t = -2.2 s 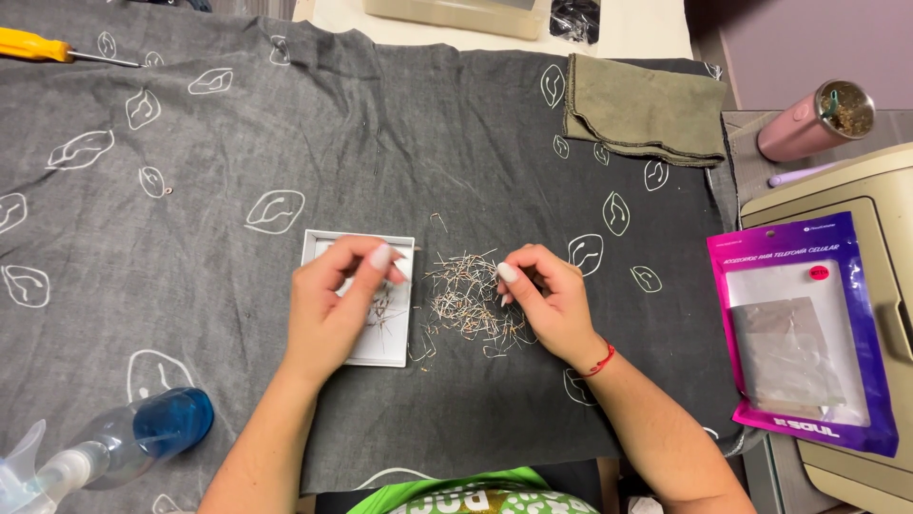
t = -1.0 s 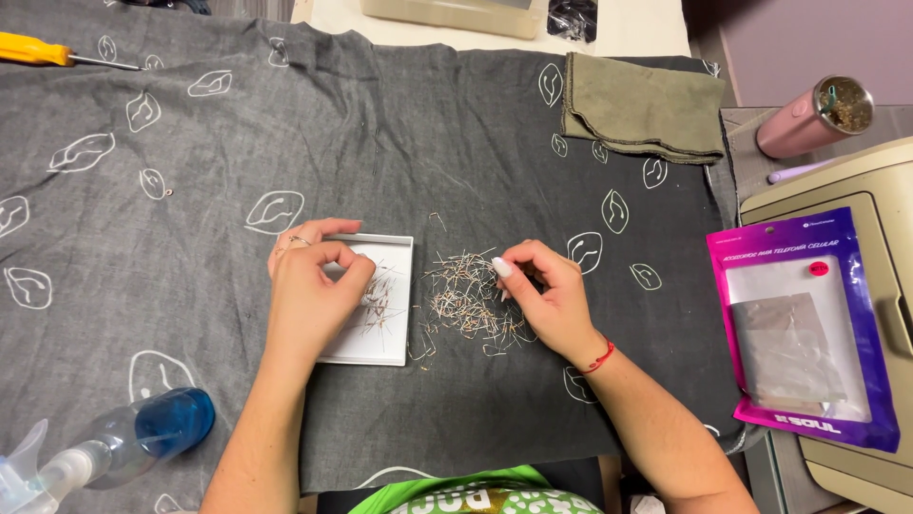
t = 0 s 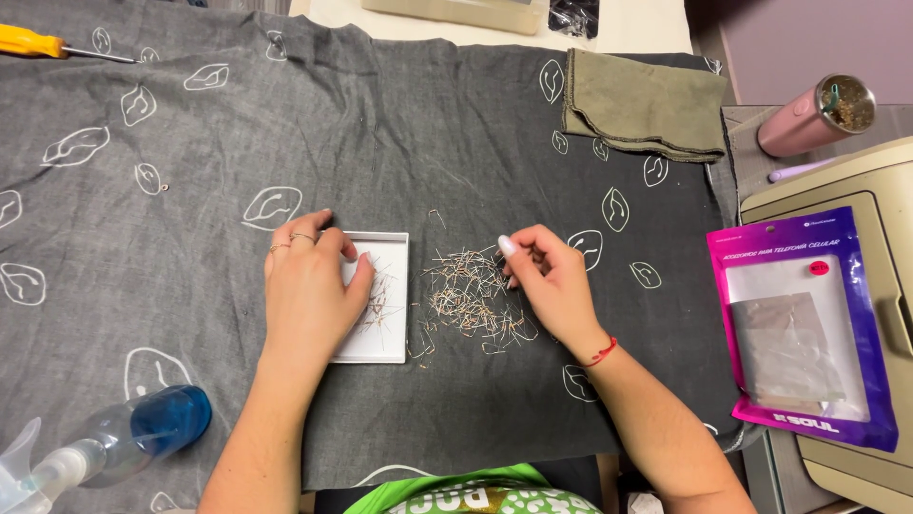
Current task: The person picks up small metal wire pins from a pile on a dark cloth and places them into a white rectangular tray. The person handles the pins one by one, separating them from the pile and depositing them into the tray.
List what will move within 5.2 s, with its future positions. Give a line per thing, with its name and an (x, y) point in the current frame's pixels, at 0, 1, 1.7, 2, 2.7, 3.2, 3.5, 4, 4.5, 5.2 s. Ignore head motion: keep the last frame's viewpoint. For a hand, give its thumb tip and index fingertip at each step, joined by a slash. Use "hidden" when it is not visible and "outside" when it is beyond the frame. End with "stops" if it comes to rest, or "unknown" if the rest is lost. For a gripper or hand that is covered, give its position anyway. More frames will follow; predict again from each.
small metal wire pin: hidden (492, 269) (493, 274) (489, 272) (471, 281) (467, 287) stops
left hand: (360, 264)/(348, 265) (427, 271)/(419, 270) (429, 272)/(421, 269) (445, 286)/(434, 279) (458, 297)/(453, 291) (450, 292)/(455, 285) (450, 295)/(457, 284) (450, 294)/(458, 285) (449, 294)/(456, 290) (453, 302)/(462, 297)
right hand: (508, 246)/(503, 254) (504, 273)/(506, 270) (501, 277)/(499, 273) (495, 269)/(493, 272) (483, 274)/(481, 275) (473, 297)/(477, 287) (471, 296)/(472, 295) (473, 299)/(470, 303) (475, 303)/(476, 304) (482, 291)/(476, 289)

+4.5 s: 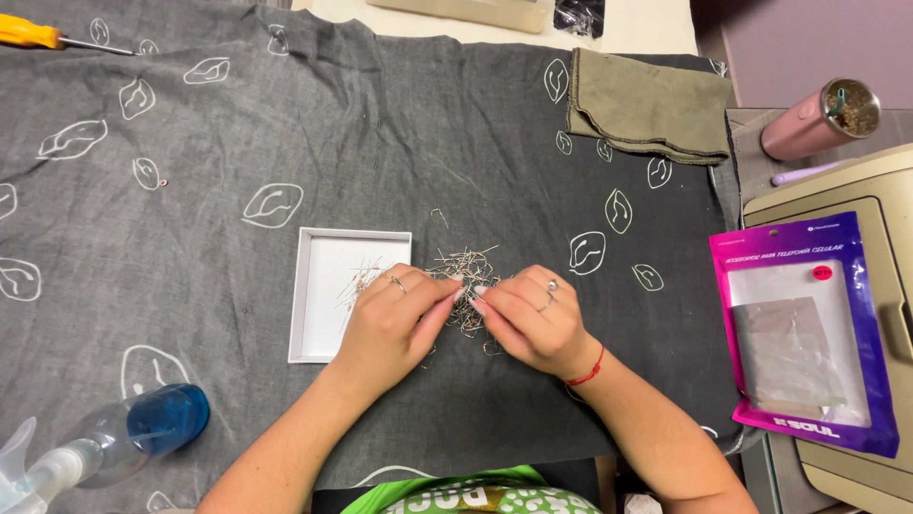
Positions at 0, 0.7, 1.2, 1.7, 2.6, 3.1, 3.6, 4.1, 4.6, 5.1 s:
small metal wire pin: (469, 287) (471, 292) (473, 301) (473, 300) (473, 300) (471, 296) (478, 306) (473, 284) stops
left hand: (453, 292)/(460, 288) (457, 300)/(466, 295) (464, 306)/(461, 305) (462, 303)/(457, 302) (461, 304)/(462, 304) (459, 299)/(458, 303) (466, 308)/(468, 312) (454, 299)/(466, 289) (458, 302)/(471, 289) (457, 303)/(472, 296)
right hand: (479, 302)/(480, 303) (486, 290)/(480, 287) (482, 296)/(471, 297) (482, 294)/(471, 298) (481, 293)/(471, 302) (476, 289)/(470, 297) (514, 259)/(503, 266) (485, 284)/(483, 278) stops

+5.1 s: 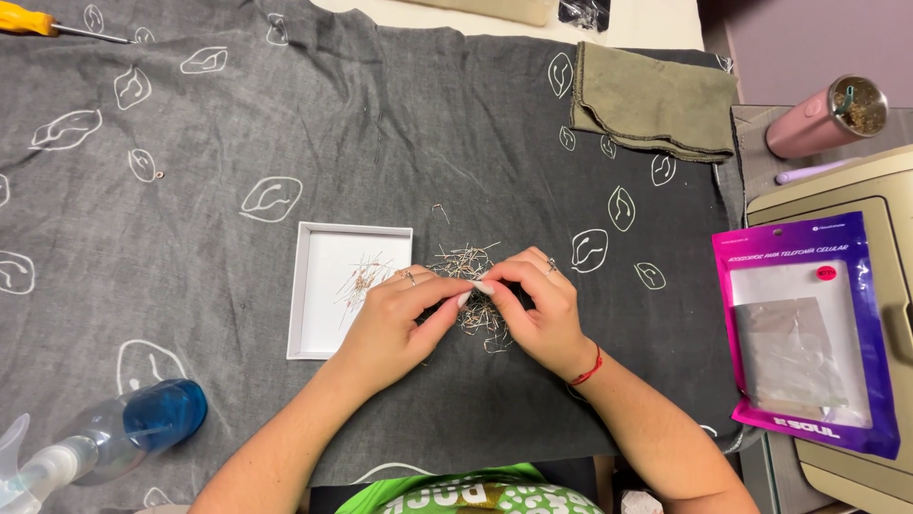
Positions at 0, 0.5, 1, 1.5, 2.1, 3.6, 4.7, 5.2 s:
left hand: (459, 299)/(474, 292) (458, 299)/(473, 292) (457, 292)/(466, 282) (457, 290)/(469, 284) (454, 288)/(463, 278) (462, 300)/(466, 281) (457, 293)/(460, 272) (456, 291)/(471, 276)
right hand: (483, 280)/(485, 281) (484, 280)/(485, 282) (496, 277)/(486, 281) (494, 281)/(488, 281) (481, 291)/(478, 287) (473, 300)/(467, 304) (465, 304)/(463, 308) (470, 297)/(477, 286)

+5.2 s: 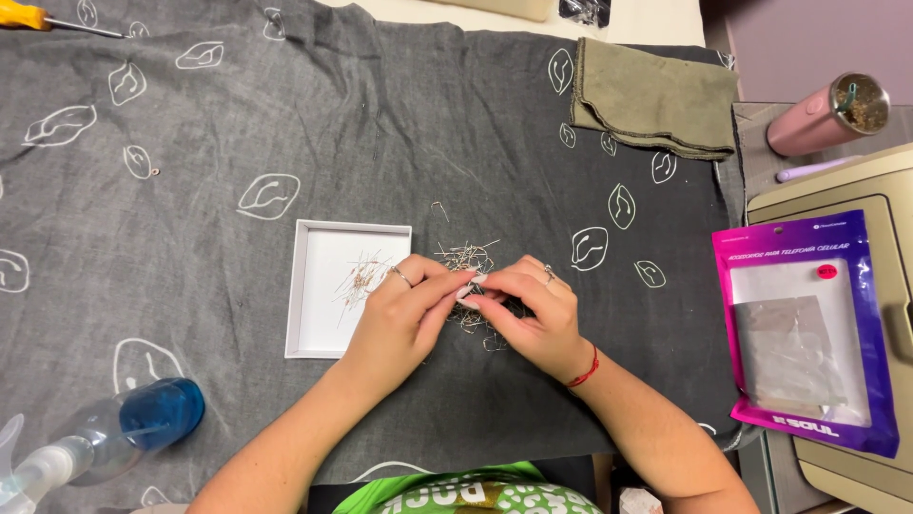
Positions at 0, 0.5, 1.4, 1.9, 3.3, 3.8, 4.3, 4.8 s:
left hand: (456, 289)/(471, 274) (458, 294)/(472, 284) (462, 298)/(479, 286) stops
right hand: (470, 294)/(477, 284) (478, 290)/(480, 287) (481, 289)/(485, 285) (479, 293)/(482, 292) (483, 279)/(488, 278) (489, 275)/(495, 277) (492, 273)/(497, 276) (479, 288)/(483, 283)

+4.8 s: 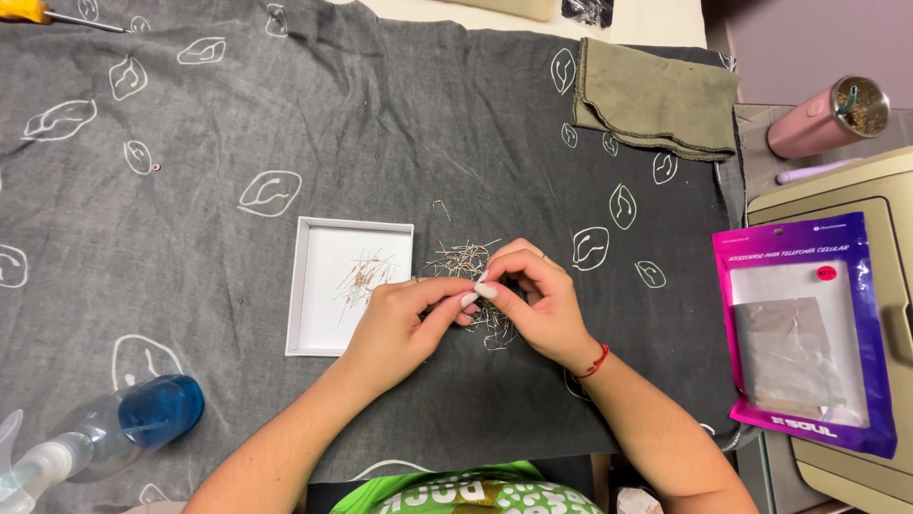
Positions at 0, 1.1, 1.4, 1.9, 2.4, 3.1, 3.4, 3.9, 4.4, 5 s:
right hand: (481, 285)/(485, 281) (480, 282)/(488, 284) (480, 282)/(490, 285) (478, 296)/(487, 286) (490, 286)/(490, 288) (490, 281)/(493, 283) (491, 279)/(493, 283) (507, 263)/(506, 271) (518, 262)/(498, 262) (492, 277)/(489, 280)

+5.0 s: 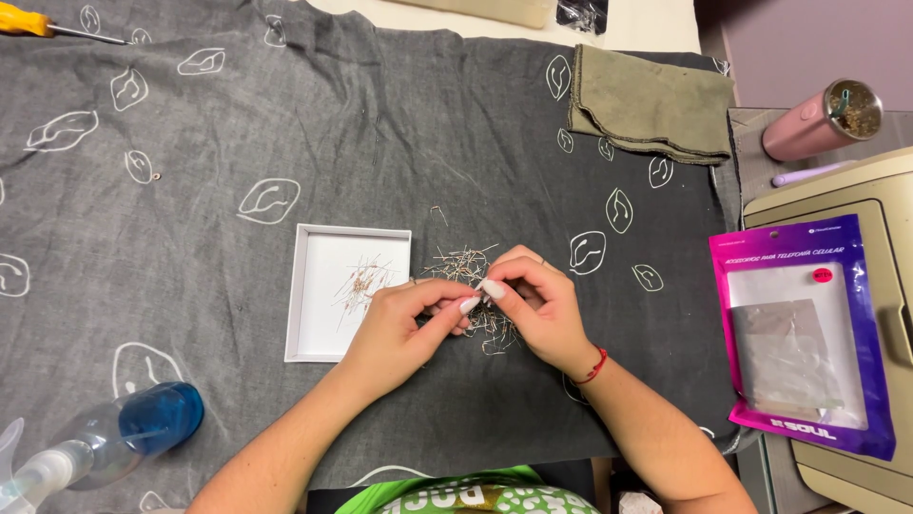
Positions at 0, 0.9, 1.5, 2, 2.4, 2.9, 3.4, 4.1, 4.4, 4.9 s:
small metal wire pin: (479, 291) (482, 294) (430, 255) (375, 258) (383, 272) hidden hidden hidden hidden hidden
left hand: (465, 307)/(480, 299) (462, 307)/(476, 297) (418, 267)/(420, 253) (363, 264)/(366, 258) (374, 278)/(367, 270) (421, 263)/(415, 271) (452, 293)/(457, 273) (452, 288)/(462, 271) (453, 293)/(474, 276) (460, 295)/(468, 289)
right hand: (489, 283)/(486, 285) (506, 270)/(498, 281) (518, 240)/(508, 246) (514, 235)/(508, 239) (476, 276)/(475, 258) (473, 284)/(479, 277) (474, 280)/(482, 280) (465, 297)/(463, 293) (470, 302)/(465, 293) (482, 286)/(479, 269)

